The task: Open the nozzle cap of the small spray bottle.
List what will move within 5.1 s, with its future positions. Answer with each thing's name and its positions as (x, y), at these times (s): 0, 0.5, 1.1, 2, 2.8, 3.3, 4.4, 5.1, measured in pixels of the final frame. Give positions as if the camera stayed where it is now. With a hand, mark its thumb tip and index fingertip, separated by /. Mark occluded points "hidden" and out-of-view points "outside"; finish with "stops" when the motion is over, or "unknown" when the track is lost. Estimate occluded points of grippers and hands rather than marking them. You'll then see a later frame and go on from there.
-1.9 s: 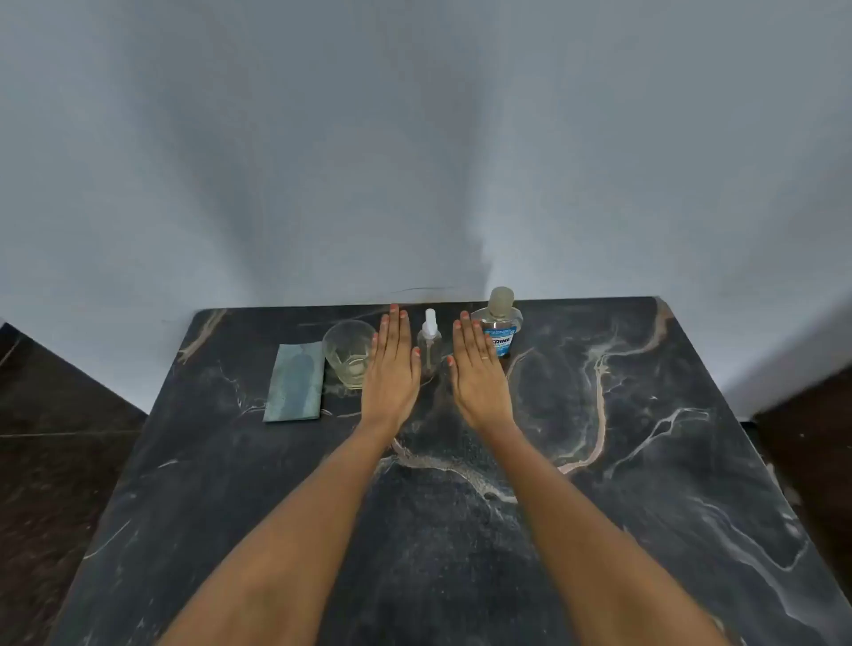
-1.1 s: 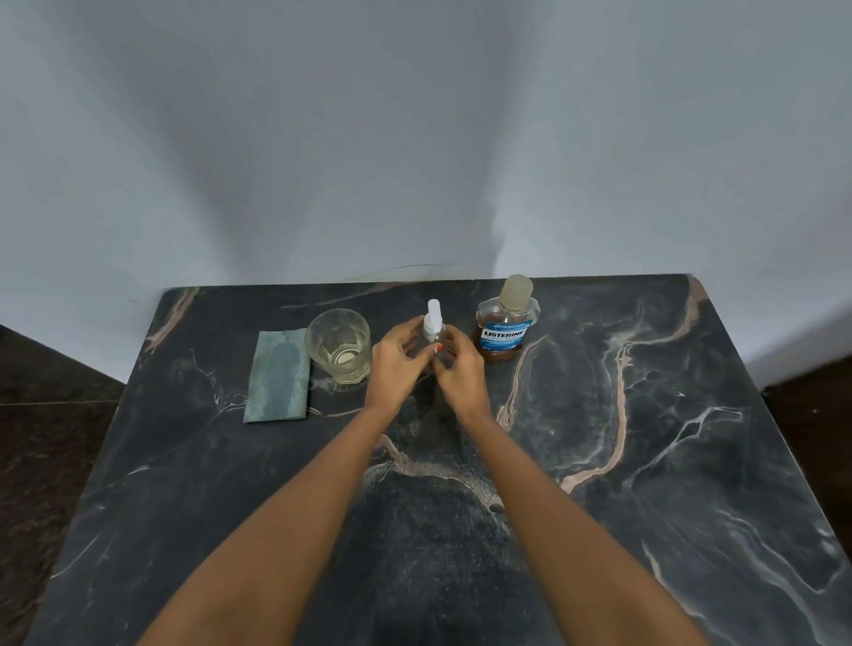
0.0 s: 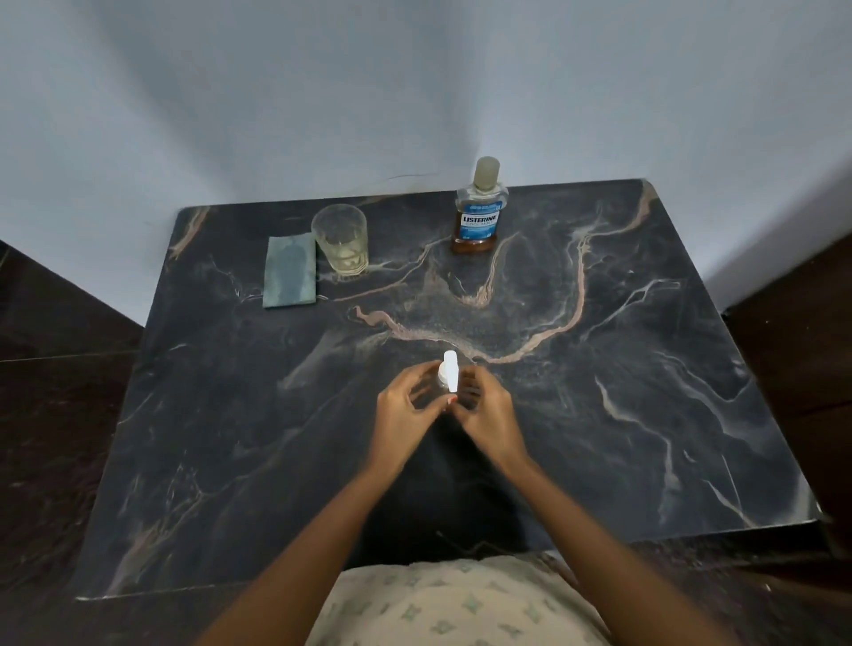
small clear bottle: (442, 392) (443, 410) (440, 407) (439, 409) (440, 412) (437, 414) (438, 411) (445, 404)
white pump nozzle cap: (449, 373) (451, 396) (451, 397) (454, 397) (450, 390) (449, 398) (452, 386) (560, 353)
left hand: (449, 401)/(442, 362) (455, 420)/(446, 384) (450, 418)/(444, 386) (448, 418)/(443, 381) (452, 419)/(446, 387) stops
right hand: (443, 402)/(448, 377) (444, 422)/(450, 393) (437, 408)/(447, 387) (433, 418)/(448, 389) (447, 406)/(446, 383) (447, 407)/(447, 384) (442, 400)/(447, 381) (549, 359)/(573, 326)

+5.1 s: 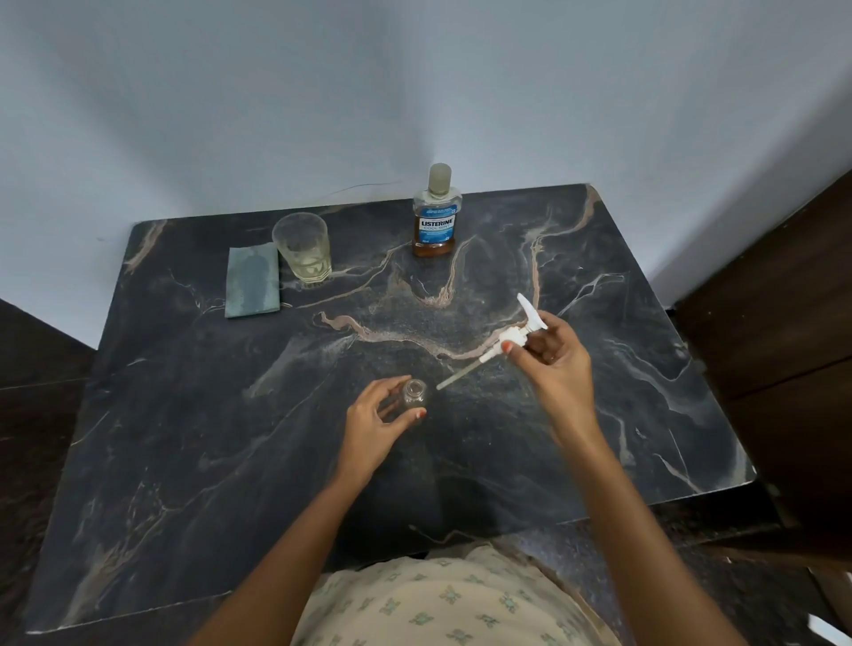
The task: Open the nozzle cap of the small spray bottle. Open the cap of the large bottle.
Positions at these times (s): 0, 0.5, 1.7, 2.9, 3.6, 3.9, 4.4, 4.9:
white pump nozzle cap: (513, 337) (542, 431) (536, 435) stops
large Listerine bottle: (435, 224) (435, 224) (435, 224) (445, 224) (494, 344) (503, 370) stops
translucent beige bottle cap: (439, 178) (439, 178) (439, 178) (452, 181) (508, 303) (518, 338) (522, 345) (527, 337)
left hand: (422, 414)/(413, 379) (423, 414)/(414, 378) (388, 356)/(382, 330) (430, 229)/(423, 207) (471, 347)/(470, 324) (480, 376)/(478, 355) (499, 384)/(489, 347) (506, 376)/(498, 346)
right hand: (504, 344)/(523, 311) (537, 429)/(556, 412) (454, 338)/(466, 317) (452, 232)/(463, 203) (501, 349)/(510, 311) (509, 375)/(518, 338) (503, 394)/(517, 331) (499, 349)/(504, 327)

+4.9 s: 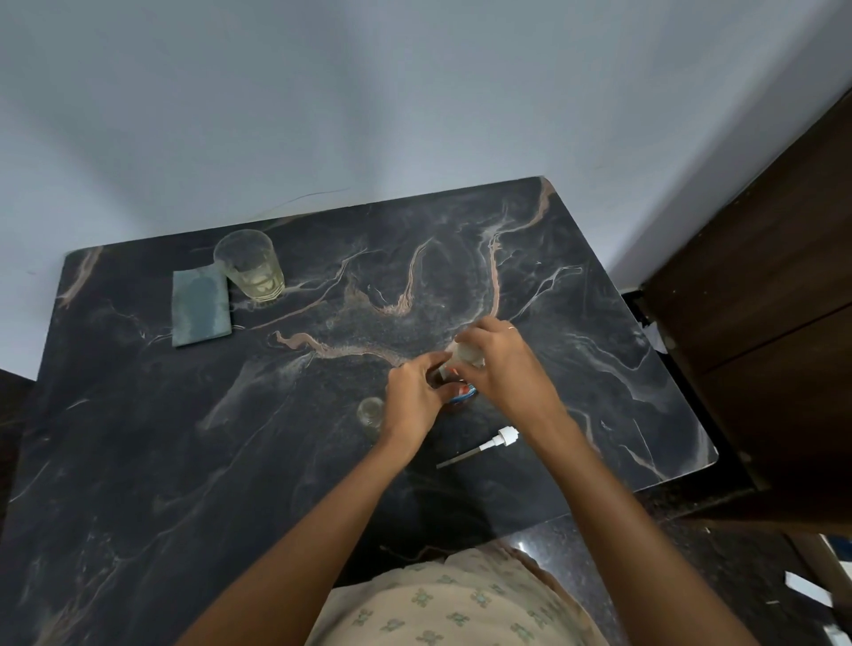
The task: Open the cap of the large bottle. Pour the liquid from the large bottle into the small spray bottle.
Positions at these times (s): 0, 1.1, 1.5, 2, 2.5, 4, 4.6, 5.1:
small clear bottle: (371, 413) (371, 413) (371, 413) (371, 413) (371, 413) (371, 413) (373, 418) (369, 381)
large Listerine bottle: (457, 384) (458, 386) (459, 385) (460, 381) (460, 380) (459, 383) (453, 387) (458, 343)
translucent beige bottle cap: (467, 353) (469, 356) (470, 359) (525, 340) (544, 377) (531, 384) stops
left hand: (463, 385)/(454, 354) (465, 386)/(452, 356) (464, 385)/(448, 353) (463, 387)/(449, 352) (462, 388)/(451, 354) (387, 415)/(373, 349) (386, 435)/(379, 388) (394, 402)/(383, 350)
right hand: (452, 360)/(456, 336) (462, 363)/(449, 343) (461, 364)/(446, 340) (519, 348)/(505, 318) (533, 384)/(549, 356) (456, 399)/(461, 357) (445, 404)/(457, 361) (433, 360)/(444, 318)

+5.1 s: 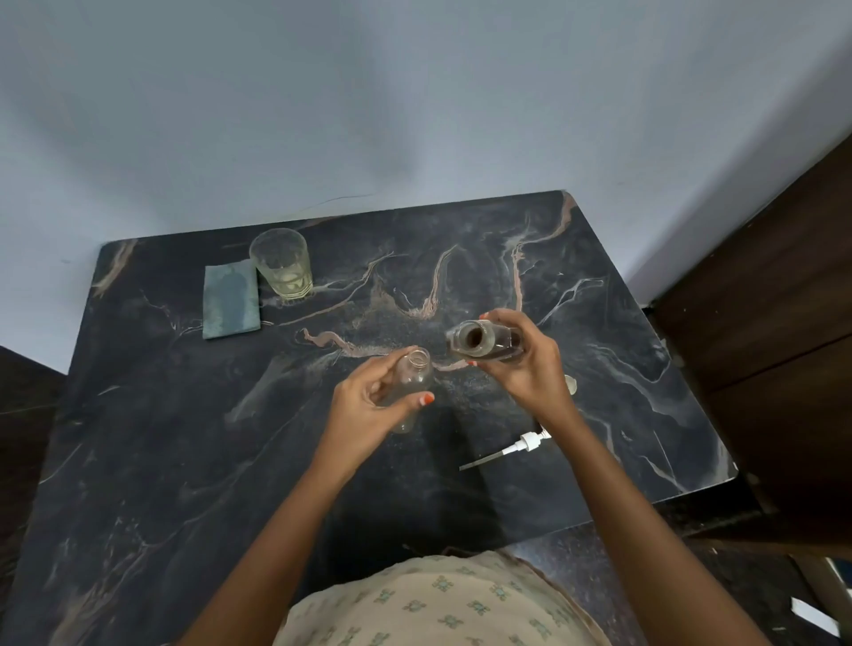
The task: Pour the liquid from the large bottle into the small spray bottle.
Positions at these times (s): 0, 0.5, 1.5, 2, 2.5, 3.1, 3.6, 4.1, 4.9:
large Listerine bottle: (498, 344) (510, 306) (520, 278) (522, 276) (522, 274) (525, 273) (528, 273) stops
right hand: (468, 361)/(483, 319) (490, 317)/(486, 281) (499, 286)/(488, 262) (503, 288)/(491, 262) (502, 283)/(489, 260) (505, 280)/(492, 258) (507, 281)/(493, 258) (508, 279)/(493, 258) (508, 274)/(492, 252)

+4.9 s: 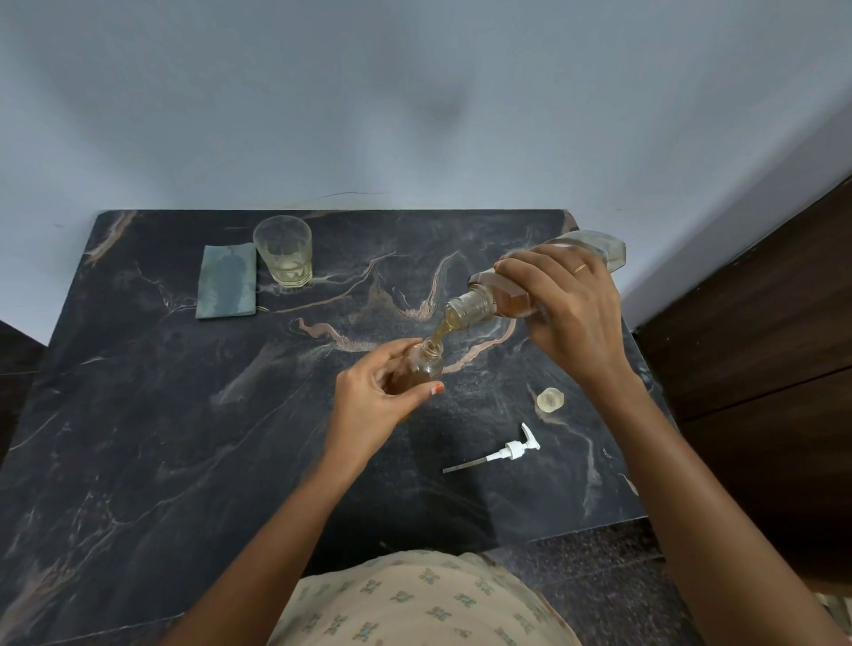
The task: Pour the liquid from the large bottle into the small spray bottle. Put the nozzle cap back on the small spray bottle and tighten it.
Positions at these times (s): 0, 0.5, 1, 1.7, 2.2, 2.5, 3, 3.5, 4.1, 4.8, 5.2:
large Listerine bottle: (535, 278) (537, 279) (541, 280) (539, 282) (537, 284) (527, 295) (509, 328) (504, 365) (503, 361) stops
left hand: (441, 391)/(425, 341) (444, 389)/(427, 341) (445, 389)/(430, 341) (446, 390)/(431, 342) (447, 390)/(434, 340) (448, 390)/(432, 340) (451, 394)/(435, 342) (424, 405)/(416, 362) (422, 399)/(415, 358) stops
right hand: (514, 283)/(501, 260) (518, 280)/(504, 260) (523, 279)/(505, 262) (524, 278)/(505, 259) (520, 282)/(504, 262) (515, 296)/(496, 275) (495, 343)/(494, 305) (479, 386)/(503, 341) (483, 386)/(505, 345) (505, 400)/(525, 367) (523, 440)/(542, 442)

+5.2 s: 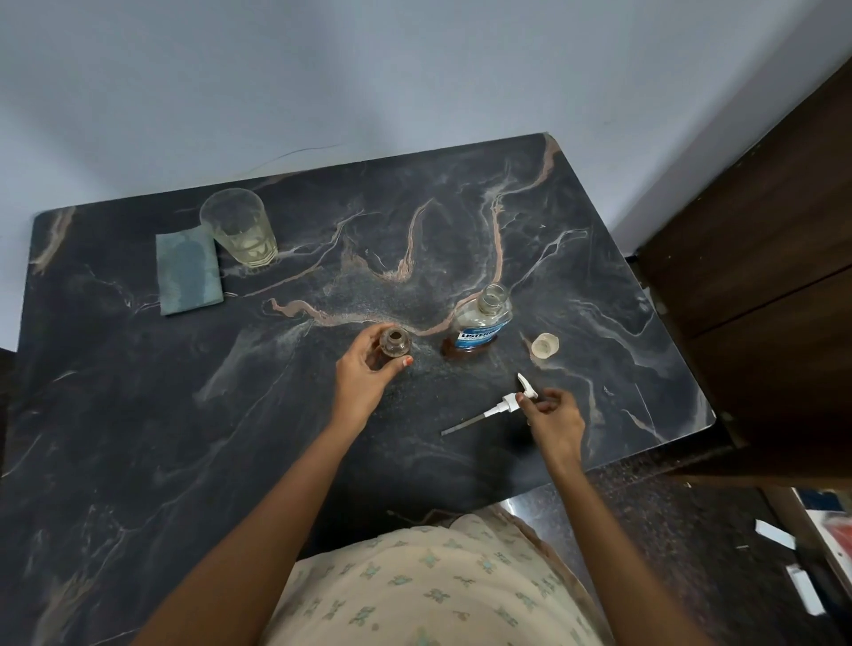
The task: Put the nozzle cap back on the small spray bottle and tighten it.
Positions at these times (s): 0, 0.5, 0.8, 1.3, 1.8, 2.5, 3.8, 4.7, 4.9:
white pump nozzle cap: (509, 402) (508, 404) (516, 376) (438, 278) (388, 318) (390, 327) (392, 334) (393, 328) (397, 329)
right hand: (519, 393)/(540, 392) (508, 393)/(526, 389) (513, 364)/(538, 354) (435, 285)/(457, 247) (400, 329)/(394, 299) (381, 347)/(393, 318) (389, 355)/(388, 311) (387, 347)/(394, 324) (379, 346)/(397, 320)

